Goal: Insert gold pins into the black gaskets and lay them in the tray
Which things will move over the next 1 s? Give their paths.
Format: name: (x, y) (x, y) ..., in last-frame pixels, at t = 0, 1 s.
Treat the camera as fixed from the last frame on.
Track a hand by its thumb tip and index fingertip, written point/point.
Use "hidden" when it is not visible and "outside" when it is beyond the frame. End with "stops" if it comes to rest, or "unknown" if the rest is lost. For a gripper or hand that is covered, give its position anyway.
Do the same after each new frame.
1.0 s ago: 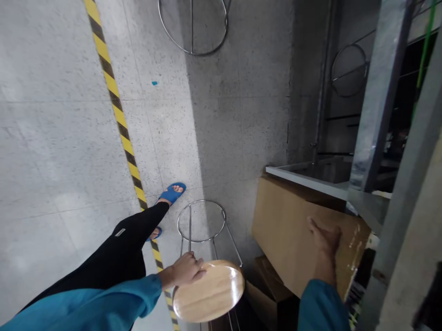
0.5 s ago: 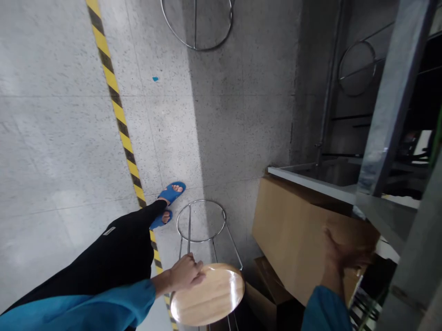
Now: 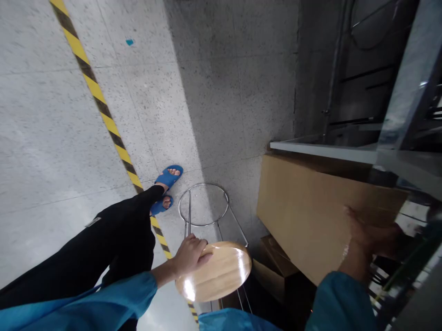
large brown cardboard box: (319, 216) (281, 221)
left hand: (209, 251)/(203, 253) (256, 208)/(251, 204)
right hand: (343, 207)/(387, 224) (227, 271)/(220, 247)

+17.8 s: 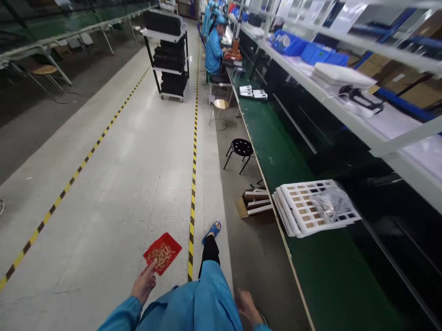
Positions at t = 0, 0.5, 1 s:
red tray of gold pins: (162, 253) (187, 216) (198, 211)
left hand: (162, 257)/(154, 267) (187, 218)/(177, 228) (197, 210)/(189, 219)

